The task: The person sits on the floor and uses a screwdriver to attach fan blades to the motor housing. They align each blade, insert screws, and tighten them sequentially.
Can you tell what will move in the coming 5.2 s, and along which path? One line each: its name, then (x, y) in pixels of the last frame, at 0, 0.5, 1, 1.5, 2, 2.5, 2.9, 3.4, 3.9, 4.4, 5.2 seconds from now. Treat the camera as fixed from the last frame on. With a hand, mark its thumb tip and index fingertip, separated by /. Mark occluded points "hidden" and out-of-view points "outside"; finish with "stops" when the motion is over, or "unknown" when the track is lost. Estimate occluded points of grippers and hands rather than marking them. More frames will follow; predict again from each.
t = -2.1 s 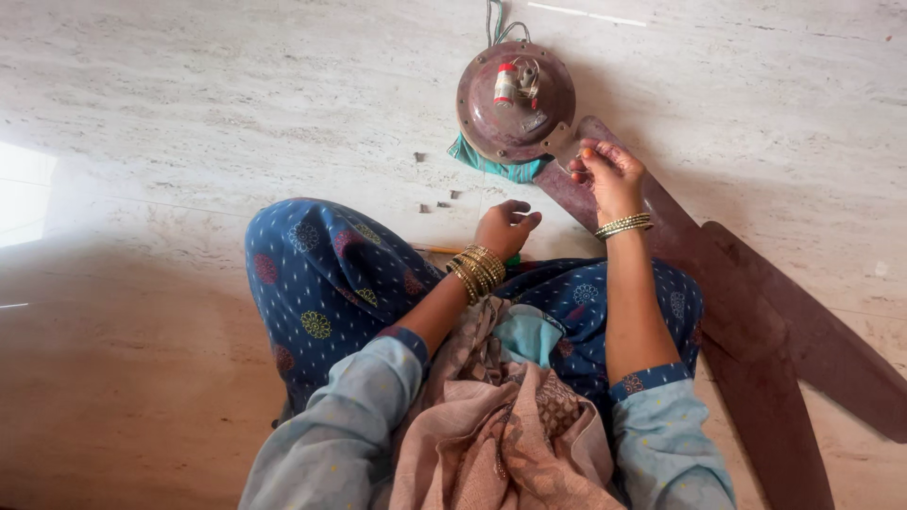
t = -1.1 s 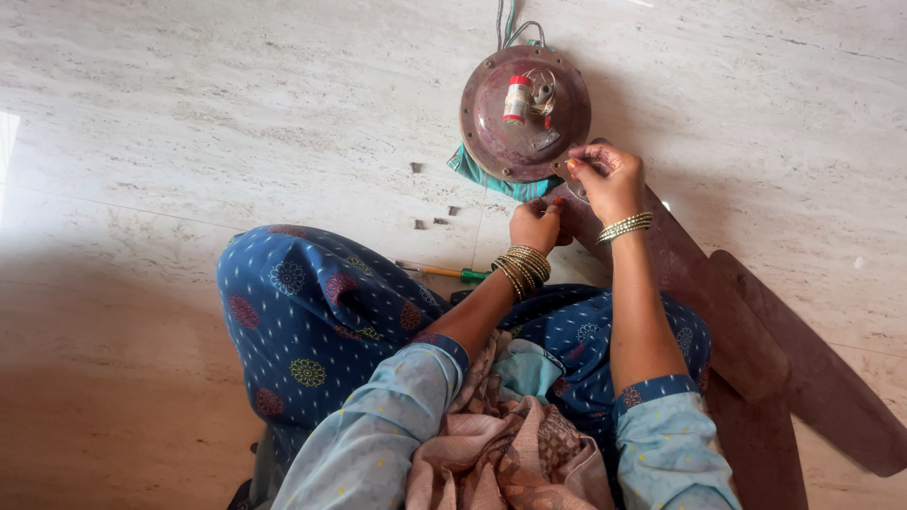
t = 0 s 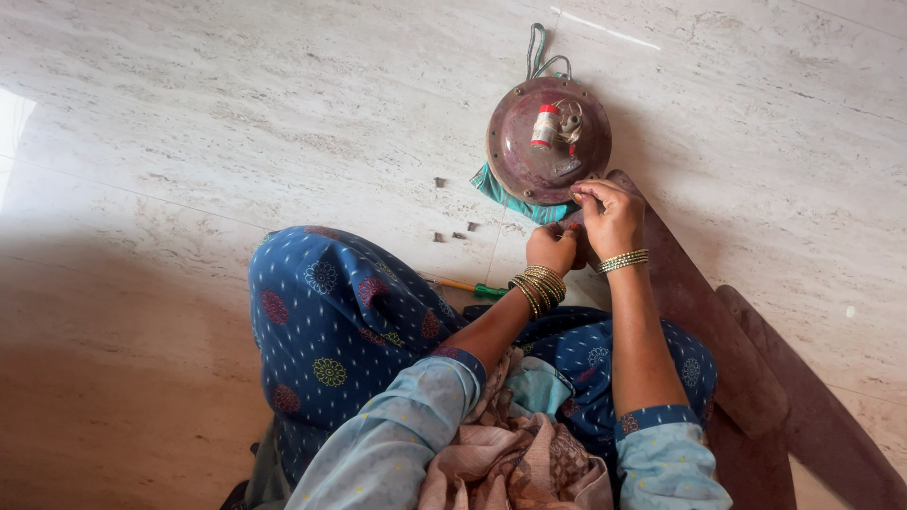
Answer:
left hand: (572, 228)/(566, 234) (573, 229)/(571, 239) (571, 231)/(567, 236) (570, 230)/(564, 233) (570, 231)/(563, 232) (567, 232)/(564, 235) (565, 234)/(563, 238) (553, 236)/(555, 237) stops
right hand: (585, 193)/(577, 186) (576, 194)/(576, 179) (568, 199)/(576, 188) stops

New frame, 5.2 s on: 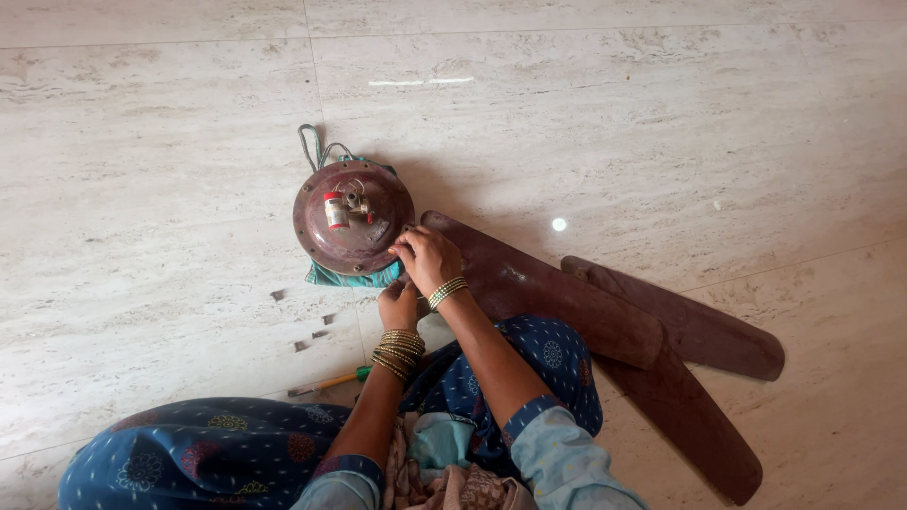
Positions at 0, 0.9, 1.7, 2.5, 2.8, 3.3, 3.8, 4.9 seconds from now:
maroon fan blade with metal bracket: (540, 292) (530, 300) (523, 298) (526, 298) (522, 307) stops
left hand: (411, 279)/(415, 278) (412, 278)/(415, 276) (413, 271)/(418, 274) (414, 272)/(416, 274) (397, 267)/(400, 266) (312, 298)/(319, 294) (365, 301)/(366, 302) (383, 301)/(381, 302)
right hand: (391, 246)/(402, 245) (389, 248)/(405, 245) (392, 249)/(394, 237) (390, 245)/(391, 220) (403, 268)/(405, 251) (375, 363)/(365, 348) (380, 324)/(380, 308) (379, 241)/(375, 236)

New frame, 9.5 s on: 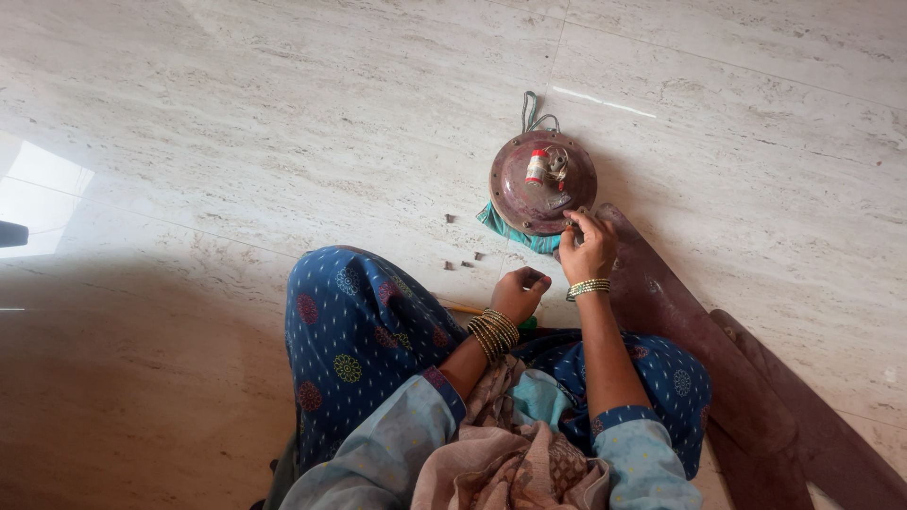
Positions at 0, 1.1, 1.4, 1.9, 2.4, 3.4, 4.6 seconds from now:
green-handled screwdriver: (473, 310) (473, 310) (473, 310) (500, 308) (531, 305) (625, 245) (622, 247)
left hand: (548, 280)/(541, 281) (547, 280)/(540, 282) (539, 275)/(535, 276) (511, 267)/(508, 266) (509, 270)/(509, 271) (585, 292)/(573, 243) (583, 288)/(568, 238)
right hand: (566, 226)/(567, 212) (568, 227)/(569, 211) (568, 247)/(576, 229) (508, 335)/(512, 319) (535, 315)/(547, 300) (633, 254)/(652, 240) (627, 256)/(647, 241)

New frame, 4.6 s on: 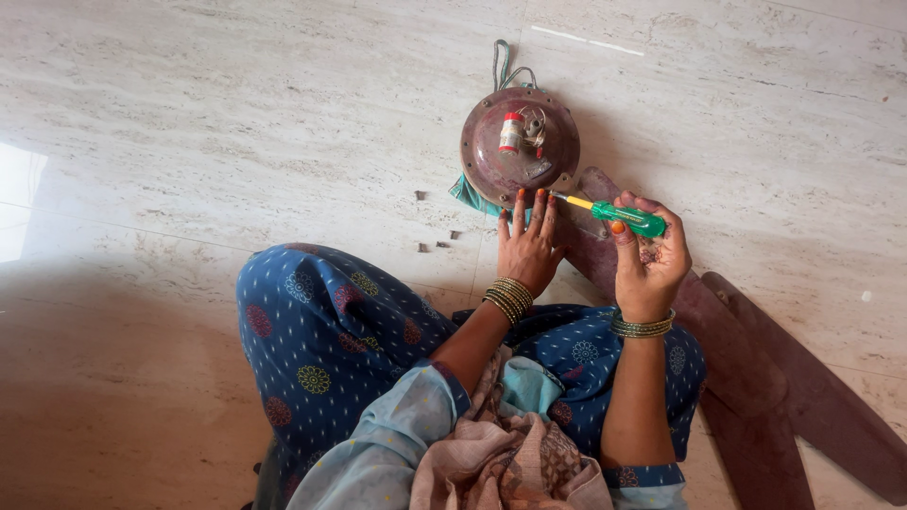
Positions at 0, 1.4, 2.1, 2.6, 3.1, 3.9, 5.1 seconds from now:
green-handled screwdriver: (608, 213) (619, 212) (599, 234) (505, 292) stops
maroon fan blade with metal bracket: (682, 295) (682, 295) (682, 295) (682, 295) (682, 295) (682, 295) (661, 299)
small metal screw: (551, 193) (551, 193) hidden hidden (511, 242) (553, 193) (544, 191)
left hand: (567, 249)/(550, 194) (560, 236)/(548, 201) (520, 208)/(524, 196) (485, 211)/(485, 210) (508, 238)/(512, 234) (551, 253)/(541, 234) (509, 213)/(545, 229)
right hand: (614, 221)/(637, 201) (638, 225)/(662, 205) (646, 231)/(656, 216) (517, 265)/(519, 254) (516, 268)/(516, 244) (558, 195)/(560, 187) (548, 196)/(548, 190)

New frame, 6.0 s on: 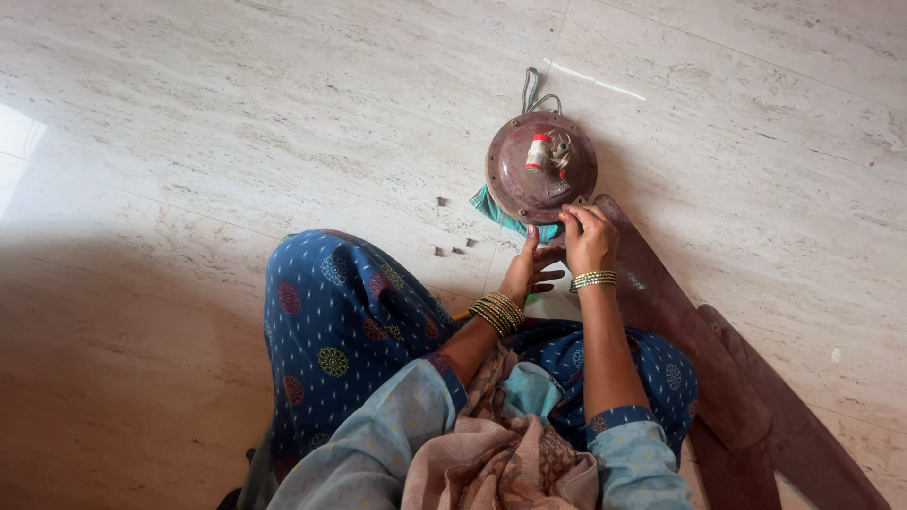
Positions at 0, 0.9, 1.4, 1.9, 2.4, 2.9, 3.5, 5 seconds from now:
green-handled screwdriver: (468, 312) (468, 312) (468, 312) (468, 312) (468, 312) (522, 318) (586, 324) (626, 231)
left hand: (529, 228)/(557, 250) (530, 231)/(556, 252) (530, 231)/(558, 252) (529, 231)/(556, 252) (501, 216)/(525, 229) (526, 265)/(511, 260) (536, 288)/(531, 286) (553, 266)/(546, 260)
right hand: (564, 214)/(566, 209) (553, 212)/(571, 216) (555, 215)/(570, 212) (558, 213)/(569, 210) (551, 239)/(561, 229) (524, 299)/(526, 281) (599, 280)/(614, 262) (627, 232)/(672, 217)

